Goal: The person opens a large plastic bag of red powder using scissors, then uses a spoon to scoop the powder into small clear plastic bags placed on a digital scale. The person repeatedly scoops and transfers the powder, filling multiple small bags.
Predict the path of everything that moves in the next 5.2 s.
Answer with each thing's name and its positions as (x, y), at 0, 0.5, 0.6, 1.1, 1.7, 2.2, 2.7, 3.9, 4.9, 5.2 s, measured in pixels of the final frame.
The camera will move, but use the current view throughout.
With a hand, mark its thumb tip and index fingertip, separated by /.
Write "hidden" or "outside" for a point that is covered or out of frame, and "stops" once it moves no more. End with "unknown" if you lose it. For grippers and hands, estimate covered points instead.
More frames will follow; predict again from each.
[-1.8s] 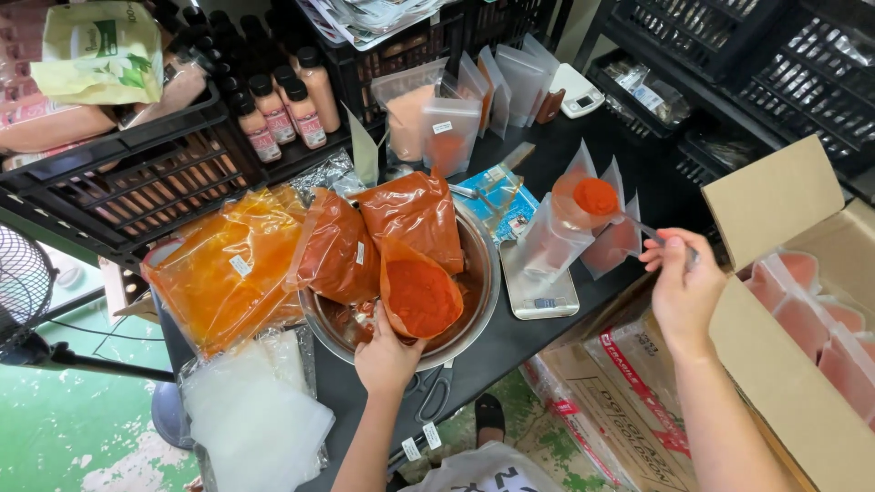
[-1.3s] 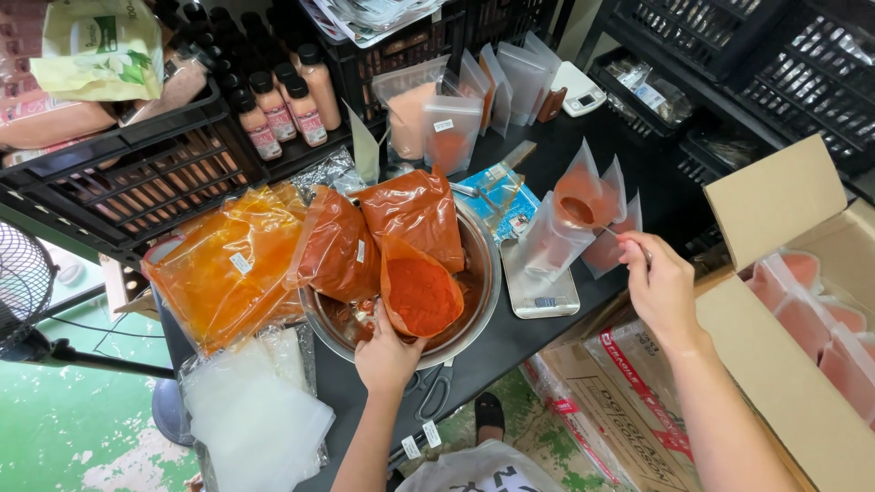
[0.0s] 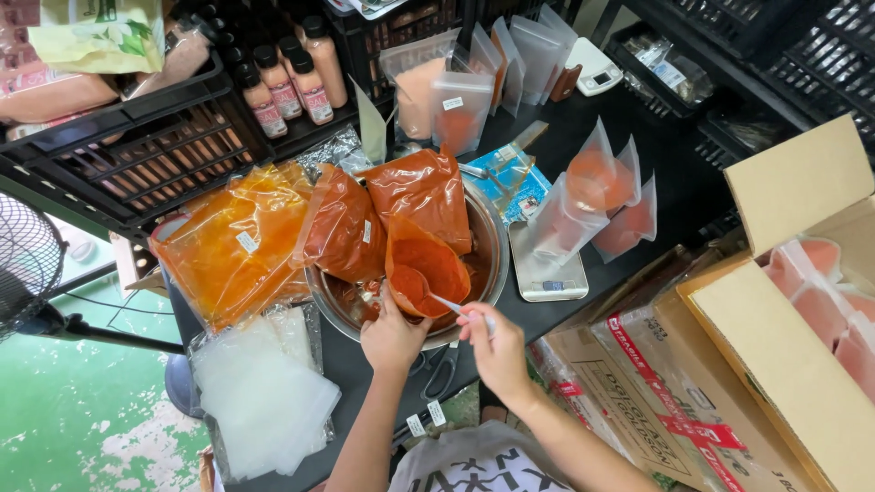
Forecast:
metal spoon: (440, 299) (475, 290) (480, 286) (640, 208) (653, 192) (659, 188) (644, 203) (455, 282) (699, 197) (634, 202)
clear plastic funnel: (592, 183) (592, 183) (592, 183) (592, 183) (603, 170) (606, 170) (605, 169) (478, 125) (599, 168) (602, 172)
left hand: (433, 317)/(384, 284) (435, 316)/(378, 284) (437, 318)/(377, 285) (559, 255)/(554, 209) (591, 194)/(576, 190) (593, 193)/(578, 188) (592, 194)/(577, 189) (470, 161)/(454, 155) (586, 191)/(574, 183) (588, 195)/(576, 189)
right hand: (475, 314)/(459, 312) (529, 303)/(511, 297) (540, 300)/(523, 293) (707, 230)/(689, 223) (722, 198)/(700, 195) (726, 195)/(704, 192) (675, 209)/(659, 208) (492, 284)/(476, 289) (790, 205)/(770, 204) (668, 213)/(653, 213)

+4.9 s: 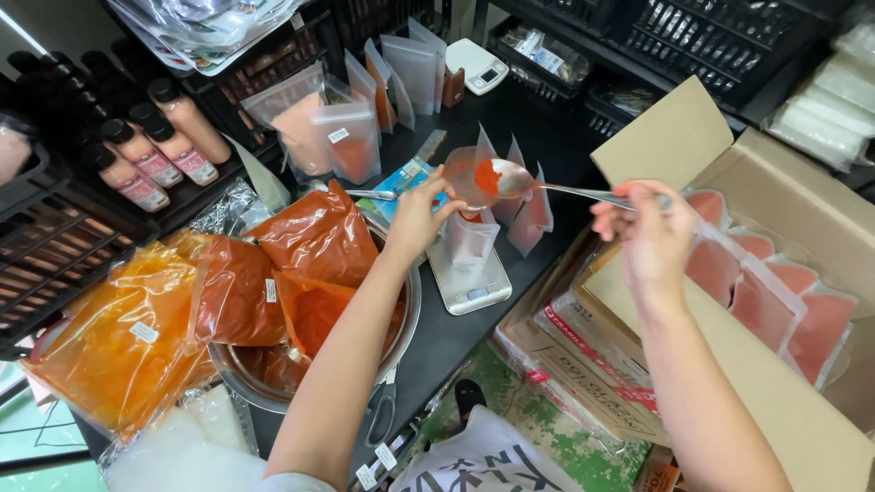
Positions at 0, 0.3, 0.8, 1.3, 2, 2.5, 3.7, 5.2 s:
metal spoon: (567, 190) (511, 207) (544, 224) (370, 328) (357, 339) stops
clear plastic funnel: (473, 179) (478, 182) (458, 165) (357, 167) (232, 366) (269, 357) stops
small clear zip pouch: (470, 241) (470, 241) (470, 241) (470, 241) (470, 241) (460, 236) (438, 339) (454, 334)
left hand: (466, 205)/(453, 199) (470, 207)/(458, 203) (451, 195)/(436, 191) (356, 208)/(337, 204) (240, 403)/(228, 404) (268, 383)/(233, 360) (421, 345)/(415, 324) (419, 321)/(422, 319)
right hand: (636, 187)/(620, 189) (531, 218)/(520, 219) (642, 210)/(618, 220) (401, 341)/(387, 342) (384, 350)/(374, 351) (470, 238)/(478, 208) (430, 335)/(428, 316) (495, 327)/(503, 329)

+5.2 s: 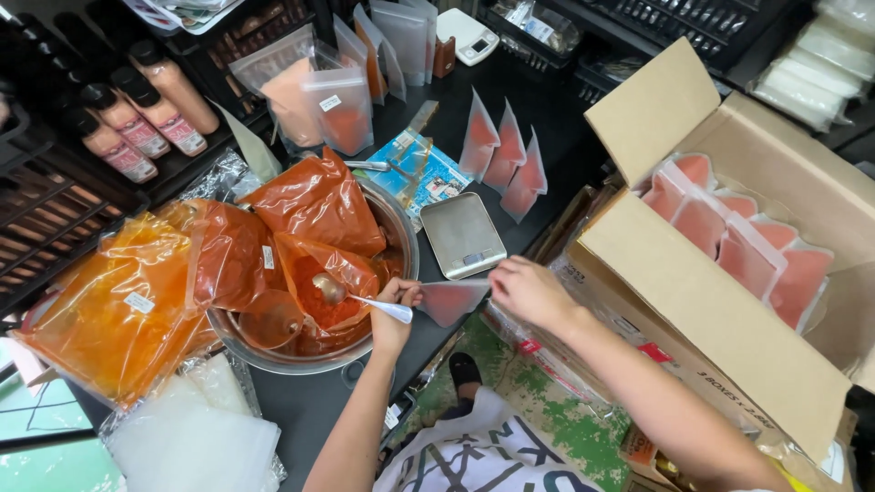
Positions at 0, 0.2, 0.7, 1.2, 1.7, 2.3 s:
small clear zip pouch: (450, 299) (452, 294) (490, 241) (501, 246) (644, 209) (791, 177)
pair of red powder pouches: (515, 169) (515, 169) (508, 177) (509, 157) (767, 110) (729, 276)
left hand: (416, 287)/(419, 285) (417, 285)/(419, 283) (453, 243)/(462, 233) (460, 246)/(469, 239) (594, 180)/(596, 182) (784, 119)/(772, 126)
right hand: (491, 288)/(499, 290) (528, 207)/(537, 212) (489, 146)/(507, 149) (514, 130)/(519, 137) (825, 81)/(823, 119) (766, 275)/(775, 275)

